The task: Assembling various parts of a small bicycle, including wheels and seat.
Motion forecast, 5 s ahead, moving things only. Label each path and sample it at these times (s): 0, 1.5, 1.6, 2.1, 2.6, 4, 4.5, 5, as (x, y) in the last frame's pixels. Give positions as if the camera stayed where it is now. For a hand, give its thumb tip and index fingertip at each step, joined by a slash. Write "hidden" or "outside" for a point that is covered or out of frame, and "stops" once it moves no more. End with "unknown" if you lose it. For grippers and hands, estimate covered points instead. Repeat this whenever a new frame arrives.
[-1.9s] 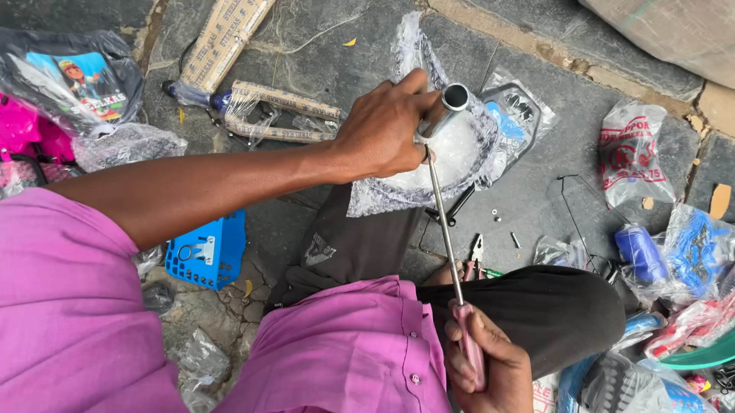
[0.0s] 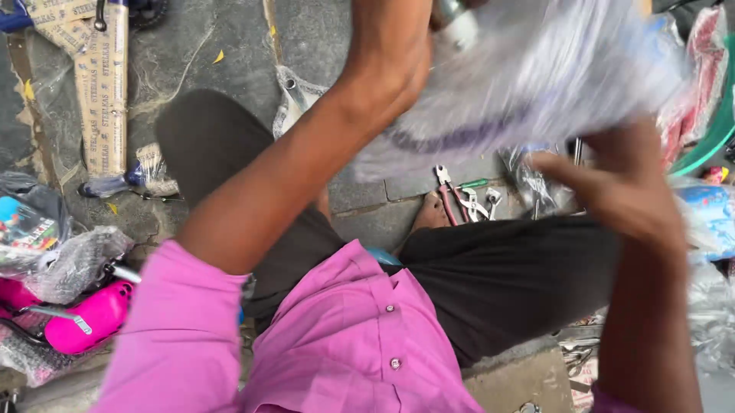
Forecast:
bubble-wrapped bicycle saddle with post: (505, 86) (596, 137) (605, 146) (459, 144) (451, 111) (451, 74) (437, 77) (457, 88)
black and blue Steelkas backrest: hidden (431, 44) (439, 40) (420, 128) (413, 125) (415, 133) stops
silver tongue-and-groove pliers: (473, 204) (473, 204) (473, 204) (473, 204) (473, 204) (473, 204) (523, 238) (626, 275)
left hand: outside/(487, 15) (411, 141)/(394, 127) (413, 114)/(396, 93) (452, 116)/(473, 76) (448, 91)/(462, 46) (457, 38)/(426, 28) (449, 30)/(426, 22) (459, 46)/(438, 33)
right hand: (549, 158)/(587, 79) (609, 117)/(641, 110) (606, 130)/(645, 116) (497, 145)/(508, 121) (489, 112)/(497, 84) (481, 231)/(496, 225) (521, 216)/(543, 221) (639, 237)/(638, 235)

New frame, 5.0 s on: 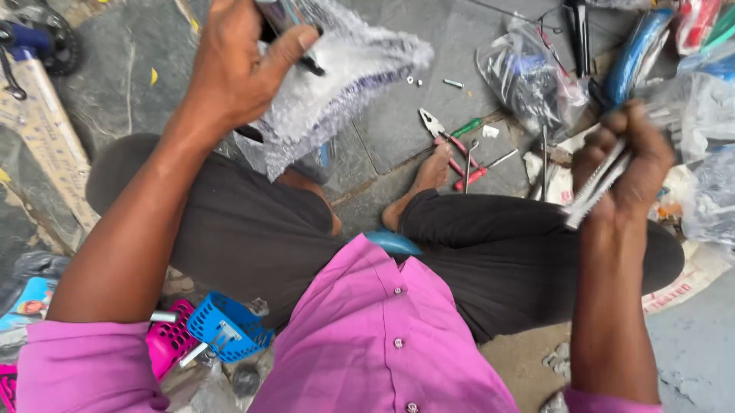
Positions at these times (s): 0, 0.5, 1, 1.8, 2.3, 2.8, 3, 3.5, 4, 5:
bubble-wrapped bicycle saddle with post: (327, 83) (321, 123) (329, 119) (325, 120) (319, 123) (305, 121) (299, 114) (320, 117) (331, 130) (324, 126)
silver tongue-and-groove pliers: (603, 178) (402, 206) (350, 189) (339, 176) (427, 99) (435, 27) (431, 36) (427, 145) (359, 177) (386, 194)
left hand: (299, 44)/(276, 36) (307, 109)/(287, 87) (316, 116)/(297, 95) (316, 131)/(298, 114) (318, 116)/(296, 100) (304, 125)/(282, 104) (302, 130)/(280, 104) (326, 129)/(303, 101) (335, 154)/(318, 120) (333, 171)/(318, 132)
right hand: (611, 122)/(611, 120) (441, 255)/(421, 217) (437, 272)/(359, 226) (428, 275)/(351, 239) (458, 199)/(450, 143) (438, 80)/(436, 44) (431, 83)/(426, 58) (497, 256)/(439, 255) (441, 244)/(372, 252) (414, 247)/(387, 242)

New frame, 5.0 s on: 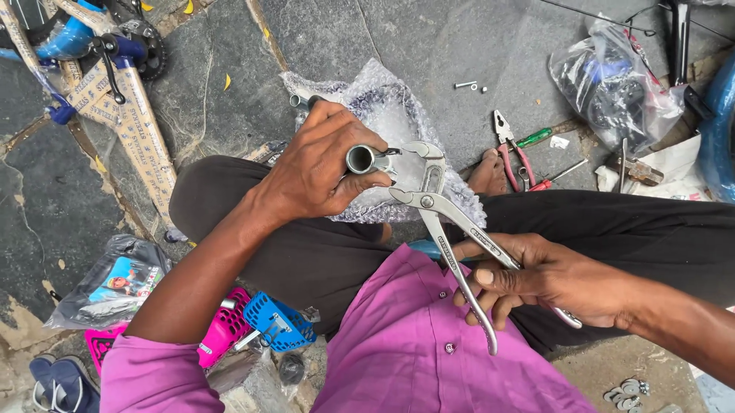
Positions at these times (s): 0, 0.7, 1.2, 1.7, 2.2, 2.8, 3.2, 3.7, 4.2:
bubble-wrapped bicycle saddle with post: (385, 143) (385, 153) (389, 148) (386, 150) (389, 150) (392, 145) (378, 113) (398, 107) (401, 127)
silver tongue-and-groove pliers: (448, 224) (445, 234) (455, 228) (449, 230) (451, 232) (441, 228) (541, 75) (540, 84) (540, 84)
small silver bolt: (465, 84) (465, 84) (465, 84) (465, 84) (465, 84) (465, 84) (465, 84) (465, 84) (416, 31)
left hand: (391, 189)/(379, 149) (392, 214)/(381, 177) (394, 198)/(379, 157) (398, 205)/(386, 164) (400, 207)/(387, 165) (400, 203)/(388, 167) (368, 102)/(348, 79) (387, 109)/(367, 85) (408, 157)/(386, 123)
right hand: (472, 274)/(441, 261) (458, 295)/(496, 312) (486, 280)/(471, 281) (485, 273)/(456, 269) (484, 279)/(458, 283) (440, 285)/(454, 292) (532, 100)/(537, 125) (472, 60)/(482, 46) (431, 57)/(425, 34)

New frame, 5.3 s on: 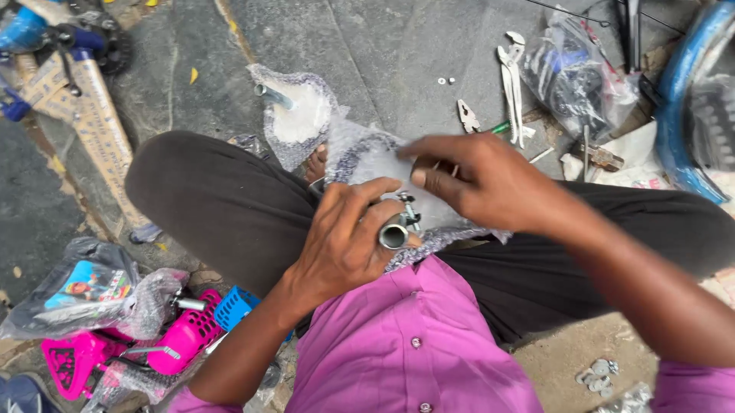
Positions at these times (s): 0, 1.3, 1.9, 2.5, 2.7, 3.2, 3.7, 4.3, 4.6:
bubble-wrapped bicycle saddle with post: (396, 195) (370, 63) (366, 91) (362, 120) (364, 119) (367, 129) (378, 137) (365, 113) (369, 109)
black and blue Steelkas backrest: hidden hidden (368, 165) (327, 190) (327, 192) (330, 199) (330, 207) (343, 211) (354, 214)
small silver bolt: (410, 213) (355, 62) (350, 78) (366, 89) (367, 91) (373, 97) (378, 102) (369, 89) (369, 88)
small silver nut: (451, 80) hidden hidden hidden (307, 119) hidden hidden hidden hidden
left hand: (412, 237)/(401, 206) (355, 57)/(330, 43) (344, 69)/(321, 71) (361, 71)/(328, 60) (364, 75)/(335, 61) (371, 80)/(344, 65) (380, 87)/(345, 58) (370, 69)/(331, 45) (368, 64)/(337, 52)
right hand: (419, 180)/(415, 161) (440, 94)/(445, 81) (469, 57)/(470, 60) (381, 95)/(378, 84) (376, 99)/(377, 88) (390, 94)/(399, 86) (384, 132)/(403, 90) (373, 119)/(389, 84) (379, 84)/(385, 79)

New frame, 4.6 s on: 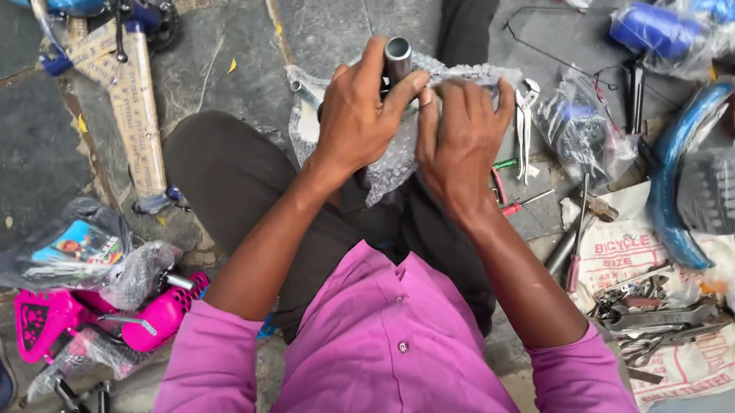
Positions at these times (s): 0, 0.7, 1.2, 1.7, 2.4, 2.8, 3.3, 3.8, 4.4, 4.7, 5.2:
bubble-wrapped bicycle saddle with post: (413, 120) (432, 125) (418, 120) (423, 116) (424, 113) (430, 117) (429, 132) (418, 130) (406, 141) (404, 132) (396, 130)
black and blue Steelkas backrest: (379, 212) (402, 207) (395, 195) (400, 200) (412, 194) (429, 199) (405, 214) (364, 191) (359, 205) (357, 196) (348, 207)
small silver bolt: (420, 99) (417, 98) (414, 98) (417, 100) (423, 92) (440, 101) (429, 114) hidden hidden hidden hidden
metal ring spanner: hidden hidden hidden (516, 232) (516, 232) (516, 232) (496, 218) (486, 117) (473, 111) (511, 13) (475, 17)
left hand: (426, 78)/(399, 63) (428, 85)/(402, 73) (419, 90)/(400, 71) (422, 85)/(400, 75) (428, 81)/(402, 80) (443, 85)/(418, 77) (430, 99)/(412, 88) (450, 77)/(422, 67) (431, 74)/(408, 50) (438, 72)/(409, 59) (424, 68)/(393, 55)
right hand: (427, 101)/(433, 97) (476, 98)/(483, 75) (464, 94)/(456, 79) (477, 81)/(434, 68) (486, 58)/(442, 45) (490, 74)/(447, 61) (500, 214)/(506, 214) (511, 114)/(503, 112) (474, 108)/(472, 96) (488, 91)/(462, 82) (472, 83)/(457, 76)

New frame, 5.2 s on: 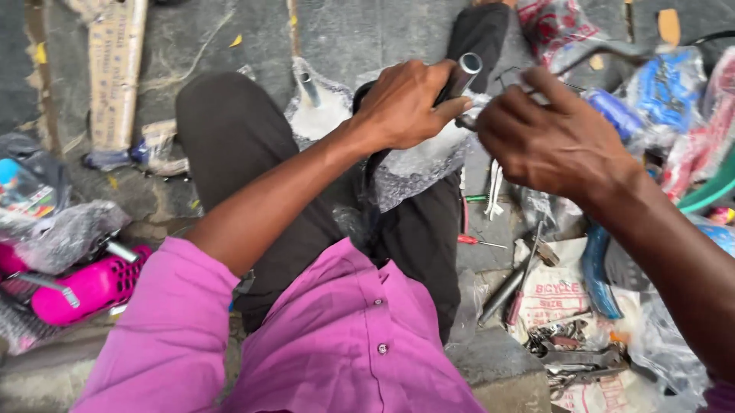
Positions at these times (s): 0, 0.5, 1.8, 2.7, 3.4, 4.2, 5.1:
bubble-wrapped bicycle saddle with post: (427, 151) (427, 151) (428, 149) (420, 116) (436, 81) (456, 166) (451, 177)
black and blue Steelkas backrest: (362, 212) (361, 205) (366, 203) (374, 204) (446, 266) (428, 337) (417, 337)
metal ring spanner: (551, 75) (527, 100) (518, 114) (621, 189) (615, 176) (548, 175) (559, 232)
left hand: (470, 104)/(443, 86) (474, 106)/(443, 94) (464, 103)/(439, 90) (394, 118)/(384, 70) (373, 22)/(412, 39) (431, 147)/(452, 146) (431, 167)/(444, 159)
right hand: (511, 129)/(501, 119) (504, 143)/(493, 117) (496, 130)/(491, 122) (596, 174)/(593, 172) (611, 163)/(594, 157) (537, 162)/(521, 181) (574, 184)/(554, 192)

